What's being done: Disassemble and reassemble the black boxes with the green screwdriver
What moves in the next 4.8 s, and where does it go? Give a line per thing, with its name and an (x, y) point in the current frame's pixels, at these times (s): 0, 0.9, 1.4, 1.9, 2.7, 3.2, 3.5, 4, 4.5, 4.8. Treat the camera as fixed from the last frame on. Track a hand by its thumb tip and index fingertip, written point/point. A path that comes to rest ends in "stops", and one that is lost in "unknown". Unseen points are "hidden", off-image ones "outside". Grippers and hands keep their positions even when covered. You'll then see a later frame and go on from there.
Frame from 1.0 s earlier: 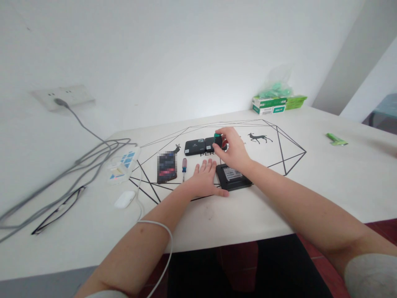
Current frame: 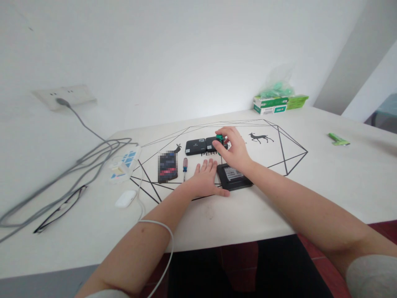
right hand: (216, 143)/(216, 136) (225, 137)/(219, 135) (217, 141)/(223, 134) (220, 138)/(217, 132) (220, 136)/(218, 134) (222, 136)/(218, 134) (215, 142)/(216, 134) (222, 136)/(216, 138) (213, 143)/(219, 135) (217, 141)/(216, 133)

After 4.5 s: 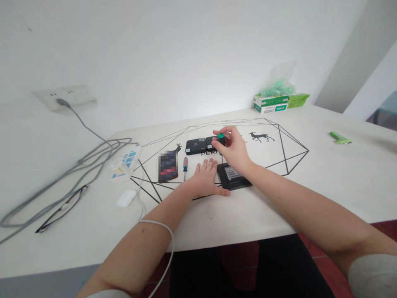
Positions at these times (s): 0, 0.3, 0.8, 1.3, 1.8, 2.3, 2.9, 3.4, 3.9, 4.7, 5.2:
right hand: (213, 142)/(219, 134) (217, 140)/(216, 132) (218, 138)/(218, 130) (219, 137)/(218, 129) (217, 140)/(217, 132) (218, 139)/(218, 130) (212, 144)/(214, 136) (213, 142)/(214, 135) (218, 139)/(216, 134) (212, 143)/(215, 134) (214, 142)/(215, 134)

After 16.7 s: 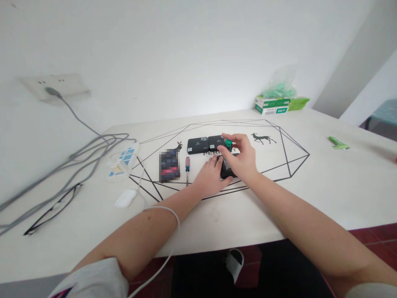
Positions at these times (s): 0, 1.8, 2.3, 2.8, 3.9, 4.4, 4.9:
green-handled screwdriver: (228, 147) (225, 147) (226, 145) (232, 139) (249, 129) (245, 132) (243, 133)
right hand: (222, 147)/(227, 139) (227, 147)/(220, 134) (224, 148)/(221, 132) (230, 143)/(230, 128) (245, 132)/(248, 120) (242, 133)/(243, 121) (239, 134)/(240, 123)

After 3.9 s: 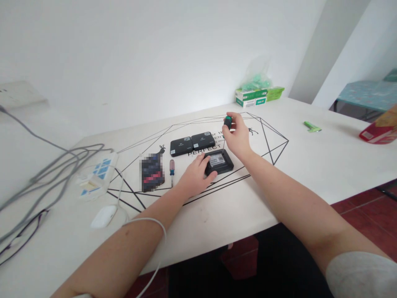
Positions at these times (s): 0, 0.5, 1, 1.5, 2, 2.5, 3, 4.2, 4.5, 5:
green-handled screwdriver: (228, 123) (224, 127) (223, 128) (222, 129) (220, 130) (220, 134) (221, 130) (222, 129) (222, 132) (221, 132)
right hand: (224, 127)/(226, 115) (221, 129)/(221, 117) (219, 130)/(218, 119) (220, 131)/(217, 119) (215, 129)/(215, 123) (221, 126)/(214, 123) (218, 129)/(215, 119) (216, 128)/(218, 121) (223, 125)/(218, 120) (222, 127)/(218, 118)

